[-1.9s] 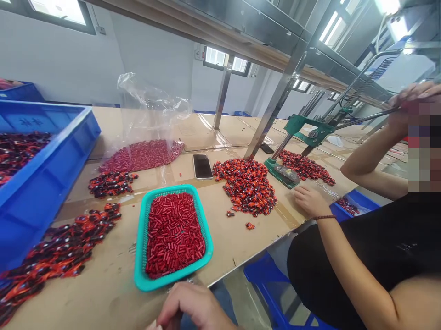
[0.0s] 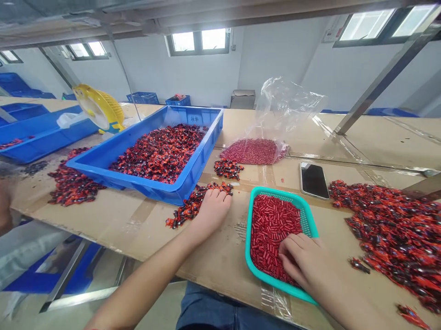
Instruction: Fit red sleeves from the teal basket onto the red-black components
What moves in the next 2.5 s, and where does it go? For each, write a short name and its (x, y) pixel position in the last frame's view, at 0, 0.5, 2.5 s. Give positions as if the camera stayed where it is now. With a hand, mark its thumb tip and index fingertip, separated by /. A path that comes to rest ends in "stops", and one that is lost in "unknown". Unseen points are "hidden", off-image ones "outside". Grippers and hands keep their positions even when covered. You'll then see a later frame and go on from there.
left hand: (234, 203)/(232, 201) (265, 281)/(244, 262) (213, 223)/(219, 215)
right hand: (285, 249)/(285, 256) (295, 288)/(293, 283) unknown

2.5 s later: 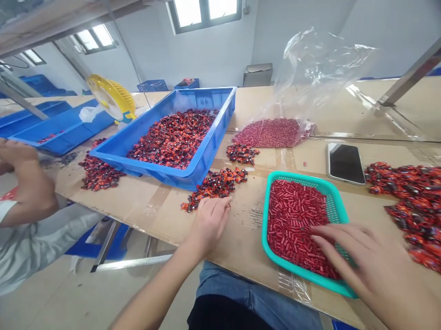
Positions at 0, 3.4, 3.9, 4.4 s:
left hand: (226, 207)/(231, 200) (260, 265)/(260, 259) (190, 211)/(195, 207) (216, 220)/(224, 223)

